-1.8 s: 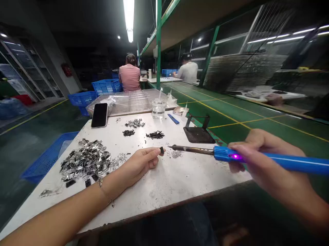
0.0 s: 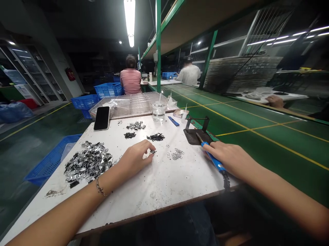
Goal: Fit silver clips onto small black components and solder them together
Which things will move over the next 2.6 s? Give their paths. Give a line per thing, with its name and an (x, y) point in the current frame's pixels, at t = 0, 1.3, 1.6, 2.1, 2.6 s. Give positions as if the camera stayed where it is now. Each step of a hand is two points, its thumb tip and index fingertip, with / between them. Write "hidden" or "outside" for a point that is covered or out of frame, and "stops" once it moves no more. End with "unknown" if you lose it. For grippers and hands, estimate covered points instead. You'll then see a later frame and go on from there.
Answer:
small black component with silver clip: (154, 152) (147, 120) (140, 116) (132, 111) (132, 112)
left hand: (152, 155)/(155, 152) (146, 125)/(150, 119) (138, 123)/(144, 109) (118, 113)/(119, 103) (122, 119)/(124, 105)
right hand: (216, 151)/(207, 153) (159, 137)/(156, 132) (144, 117)/(141, 119) (143, 122)/(128, 100) (139, 120)/(130, 107)

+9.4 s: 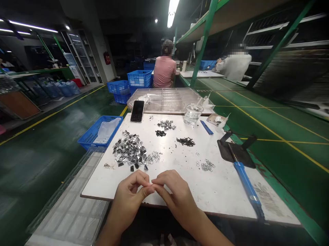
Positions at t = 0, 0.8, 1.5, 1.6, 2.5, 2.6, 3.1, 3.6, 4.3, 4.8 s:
left hand: (153, 187)/(147, 191) (141, 135)/(144, 136) (137, 137)/(138, 136) (137, 138)/(138, 135) (136, 133)/(140, 132) (137, 132)/(140, 131) (137, 132)/(141, 129) (147, 135)/(146, 127) (177, 163)/(186, 153) (180, 168)/(189, 168)
right hand: (156, 186)/(153, 187) (165, 169)/(167, 178) (164, 171)/(167, 180) (163, 173)/(166, 181) (163, 176)/(166, 185) (164, 175)/(167, 184) (165, 174)/(168, 183) (172, 168)/(168, 168) (181, 161)/(176, 156) (177, 179)/(174, 178)

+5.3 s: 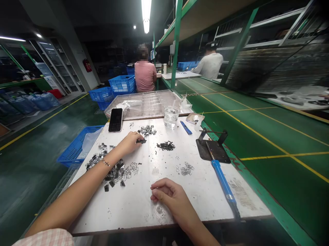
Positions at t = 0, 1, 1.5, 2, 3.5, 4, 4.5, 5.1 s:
small silver clip: hidden hidden hidden hidden (157, 188) (158, 172) (153, 165) (152, 160)
small black component: hidden hidden hidden hidden hidden (156, 170) (151, 165) (150, 160)
left hand: (141, 144)/(143, 140) (142, 142)/(142, 143) (145, 143)/(144, 143) (146, 143)/(144, 144) (148, 141)/(147, 141) (158, 169)/(158, 170) (152, 162)/(152, 164) (150, 159)/(151, 160)
right hand: (153, 190)/(153, 188) (154, 192)/(156, 192) (155, 191)/(157, 191) (155, 191)/(157, 191) (158, 186)/(159, 185) (161, 167)/(160, 172) (154, 164)/(153, 163) (154, 159)/(153, 160)

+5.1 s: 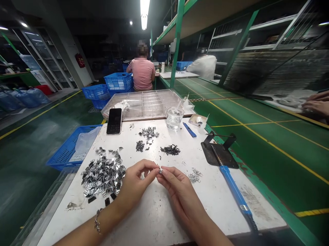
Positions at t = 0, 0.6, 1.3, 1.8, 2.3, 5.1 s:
small black component: (159, 170) (161, 174) (158, 171) (157, 169) (152, 162) (150, 161)
left hand: (158, 169)/(159, 169) (161, 175)/(159, 178) (164, 182)/(162, 183) (155, 169)/(156, 169) (150, 162)/(149, 163) (148, 160)/(147, 164)
right hand: (164, 170)/(162, 170) (168, 174)/(160, 174) (194, 190)/(185, 171) (244, 190)/(223, 183) unknown

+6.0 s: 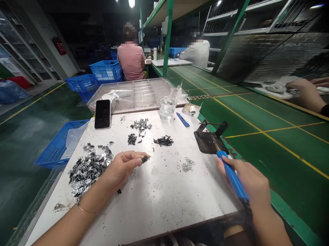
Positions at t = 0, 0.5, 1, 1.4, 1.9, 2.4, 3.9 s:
blue soldering iron: (225, 163) (216, 154) stops
small black component: (145, 159) (149, 164) (155, 170) (157, 176) stops
left hand: (143, 159)/(141, 161) (147, 164)/(145, 167) (153, 170)/(153, 172) (157, 176)/(157, 178) (159, 178)/(157, 180) (157, 174)/(161, 171) (157, 170)/(160, 173)
right hand: (219, 163)/(221, 159) (230, 166)/(211, 154) (211, 165)/(202, 152) (163, 185)/(158, 171) (163, 180)/(156, 176) (165, 178)/(164, 176) (161, 179)/(161, 177)

